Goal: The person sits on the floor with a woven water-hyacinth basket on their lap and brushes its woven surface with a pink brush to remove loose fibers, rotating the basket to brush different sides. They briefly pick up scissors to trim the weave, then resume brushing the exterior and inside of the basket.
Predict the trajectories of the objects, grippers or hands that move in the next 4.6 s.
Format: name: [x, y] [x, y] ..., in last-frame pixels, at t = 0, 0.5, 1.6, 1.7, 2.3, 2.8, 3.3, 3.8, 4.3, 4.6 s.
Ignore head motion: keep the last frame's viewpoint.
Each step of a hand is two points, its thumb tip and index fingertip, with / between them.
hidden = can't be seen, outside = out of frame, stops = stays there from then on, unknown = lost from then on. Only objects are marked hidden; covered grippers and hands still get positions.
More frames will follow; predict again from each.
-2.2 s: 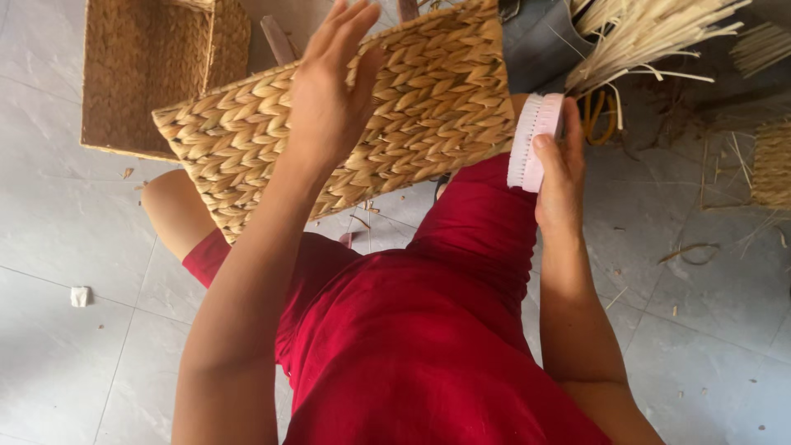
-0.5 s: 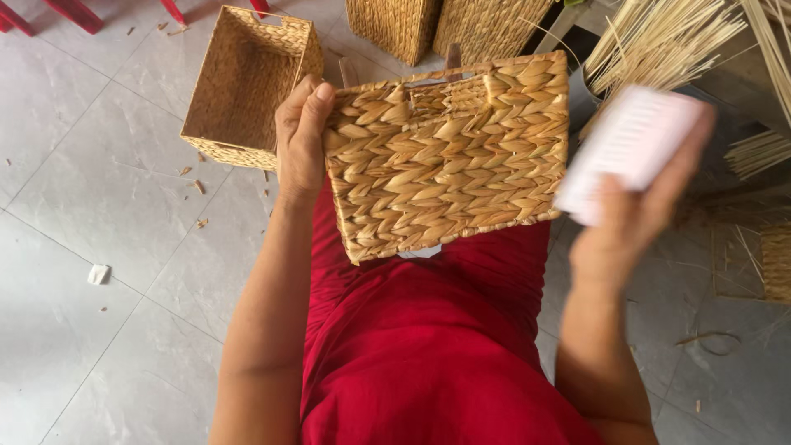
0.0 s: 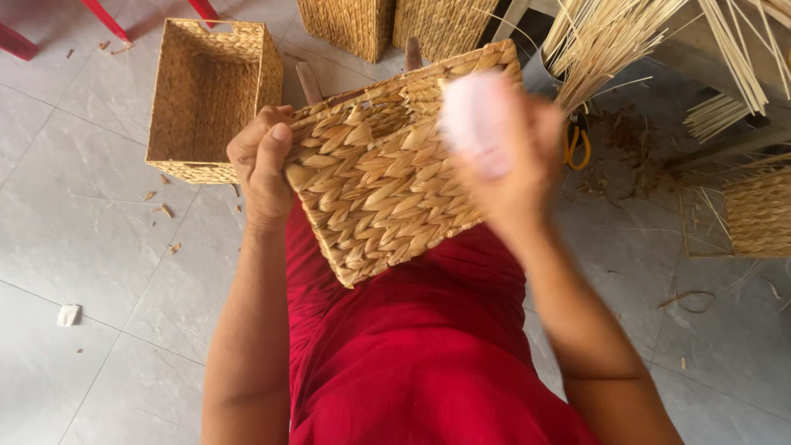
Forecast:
woven water-hyacinth basket: [405, 163] [419, 163] [417, 158] [422, 161] [419, 151] [420, 151] [426, 152] [454, 137] [448, 123] [455, 118]
pink oval brush: [477, 121] [295, 226] [491, 155] [569, 144] [405, 229] [421, 198] [552, 98] [340, 212] [524, 89] [348, 174]
left hand: [285, 127]/[286, 152] [277, 126]/[311, 144] [277, 112]/[307, 136] [282, 115]/[308, 140] [272, 112]/[303, 121] [272, 106]/[305, 117] [298, 88]/[319, 113] [312, 89]/[338, 102] [339, 65]/[359, 84] [331, 58]/[349, 85]
right hand: [463, 140]/[500, 74] [300, 254]/[293, 184] [479, 182]/[521, 127] [535, 162]/[599, 111] [393, 258]/[410, 203] [403, 228]/[436, 161] [526, 136]/[579, 72] [345, 245]/[336, 173] [495, 125]/[548, 63] [341, 202]/[340, 114]

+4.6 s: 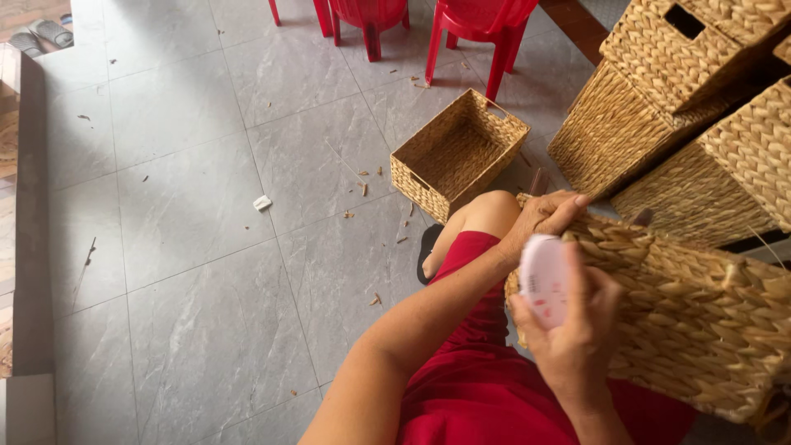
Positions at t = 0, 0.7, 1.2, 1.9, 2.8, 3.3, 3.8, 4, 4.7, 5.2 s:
woven water-hyacinth basket: [655, 307] [645, 292] [644, 292] [648, 297] [644, 302] [643, 292] stops
pink oval brush: [546, 281] [728, 323] [674, 310] [559, 307] [559, 322] [759, 387] stops
right hand: [520, 294]/[580, 241] [673, 337]/[746, 327] [632, 320]/[701, 287] [533, 328]/[593, 276] [531, 343]/[583, 291] [716, 386]/[775, 379] [712, 371]/[771, 365] [710, 369]/[770, 362] [710, 362]/[780, 358] [710, 363]/[790, 359]

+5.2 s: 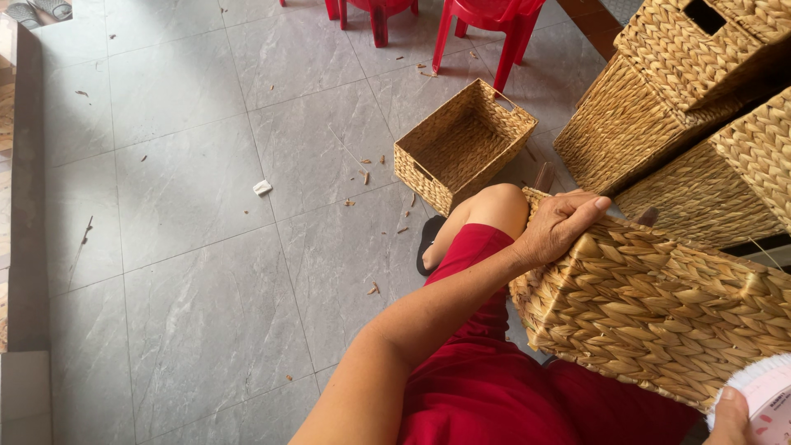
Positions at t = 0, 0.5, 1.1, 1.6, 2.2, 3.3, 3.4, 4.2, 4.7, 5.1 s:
woven water-hyacinth basket: [658, 302] [658, 306] [639, 320] [636, 319] [637, 317] [634, 311] [636, 314] [641, 319] [643, 307] [654, 326]
pink oval brush: [763, 396] [591, 324] [743, 363] [585, 289] [580, 298] [651, 324] [765, 371] [763, 414] [525, 337] [767, 411]
left hand: [603, 201]/[596, 222] [589, 197]/[583, 218] [571, 214]/[560, 236] [559, 204]/[546, 230] [560, 205]/[561, 229] [560, 203]/[551, 227] [568, 207]/[553, 230] [569, 210]/[552, 232] [560, 198]/[560, 223] [576, 207]/[567, 230]
right hand: [715, 375]/outside [553, 336]/[626, 293] [682, 360]/outside [556, 311]/[623, 278] [544, 317]/[625, 285] [611, 336]/[697, 314] [707, 368]/outside [706, 407]/outside [504, 363]/[551, 314] [706, 400]/outside

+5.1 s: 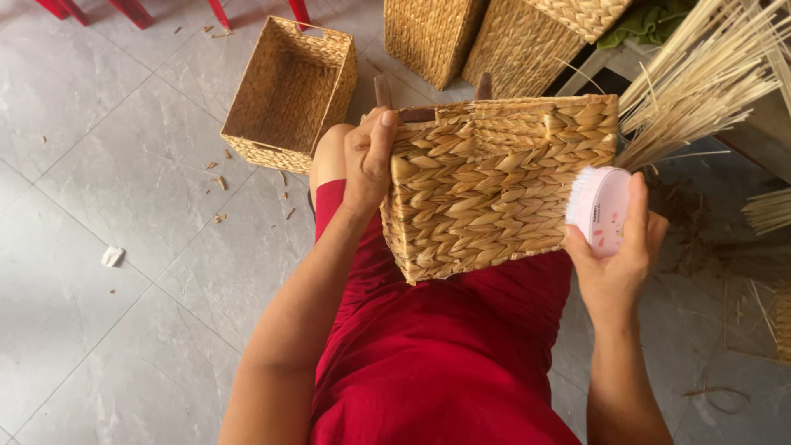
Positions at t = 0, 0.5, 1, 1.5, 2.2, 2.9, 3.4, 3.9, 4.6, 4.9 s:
woven water-hyacinth basket: [501, 188] [493, 175] [494, 181] [497, 179] [497, 177] [497, 178] [502, 181] [497, 176] [490, 182] [483, 192]
pink oval brush: [601, 210] [412, 246] [538, 203] [504, 211] [409, 239] [394, 259] [581, 192] [444, 216] [598, 192] [599, 217]
left hand: [385, 114]/[395, 139] [375, 106]/[391, 129] [379, 108]/[391, 131] [382, 107]/[394, 132] [380, 111]/[397, 130] [379, 110]/[396, 131] [391, 111]/[399, 136] [380, 108]/[393, 132] [560, 117]/[562, 71] [551, 125]/[534, 124]
right hand: [562, 225]/[632, 177] [406, 274]/[424, 211] [507, 225]/[570, 172] [484, 229]/[523, 182] [406, 273]/[423, 209] [394, 288]/[400, 226] [548, 210]/[622, 161] [432, 244]/[461, 180] [570, 204]/[650, 165] [591, 233]/[641, 180]

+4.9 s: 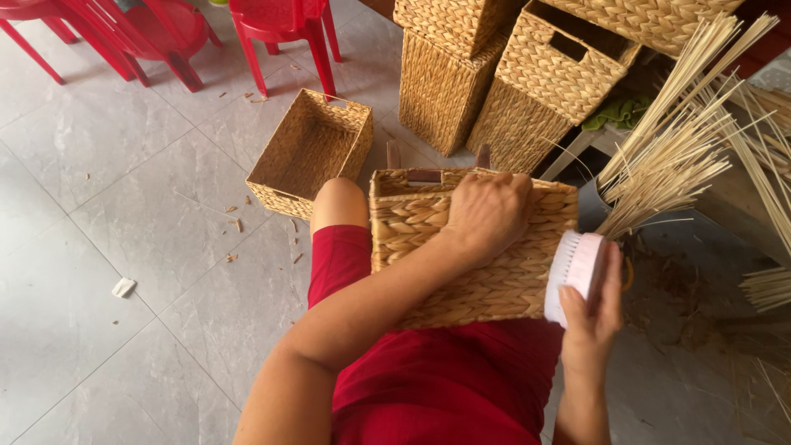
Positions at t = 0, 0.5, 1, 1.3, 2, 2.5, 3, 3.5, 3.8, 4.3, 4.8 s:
woven water-hyacinth basket: [472, 250] [397, 243] [459, 236] [436, 230] [431, 229] [420, 231] [436, 220] stops
pink oval brush: [576, 278] [597, 242] [610, 252] [578, 241] [361, 205] [512, 189] [386, 195] [451, 187] [332, 218] [528, 201] [336, 228]
left hand: [531, 195]/[517, 193] [397, 158]/[395, 170] [352, 145]/[357, 165] [310, 158]/[337, 166] [319, 166]/[338, 176] [322, 170]/[335, 174] [328, 159]/[344, 160] [328, 157]/[343, 160] [325, 155]/[342, 159] [328, 157]/[342, 168] [323, 155]/[340, 160]
right hand: [568, 292]/[612, 247] [607, 237]/[615, 215] [623, 246]/[621, 232] [584, 237]/[604, 216] [353, 225]/[362, 175] [488, 203]/[536, 168] [380, 208]/[376, 188] [434, 201]/[455, 163] [330, 240]/[335, 188] [505, 214]/[552, 176] [336, 248]/[341, 199]

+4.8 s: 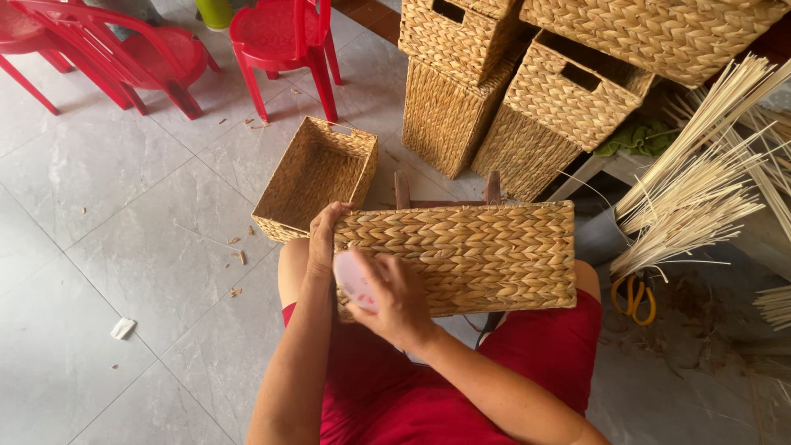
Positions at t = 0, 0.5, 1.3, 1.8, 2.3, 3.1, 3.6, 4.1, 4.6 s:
pink oval brush: [356, 281] [543, 259] [558, 273] [378, 279] [567, 236] [567, 227] [352, 252] [570, 244] [359, 293]
left hand: [336, 199]/[353, 203] [341, 199]/[356, 204] [334, 205]/[351, 212] [334, 203]/[350, 202] [342, 198]/[357, 203] [333, 208]/[348, 218] [328, 209]/[345, 217] stops
right hand: [355, 300]/[361, 253] [521, 271]/[566, 234] [529, 282]/[567, 250] [371, 301]/[390, 248] [542, 244]/[592, 210] [540, 242]/[589, 205] [346, 281]/[370, 224] [544, 265]/[605, 230] [360, 321]/[372, 263]

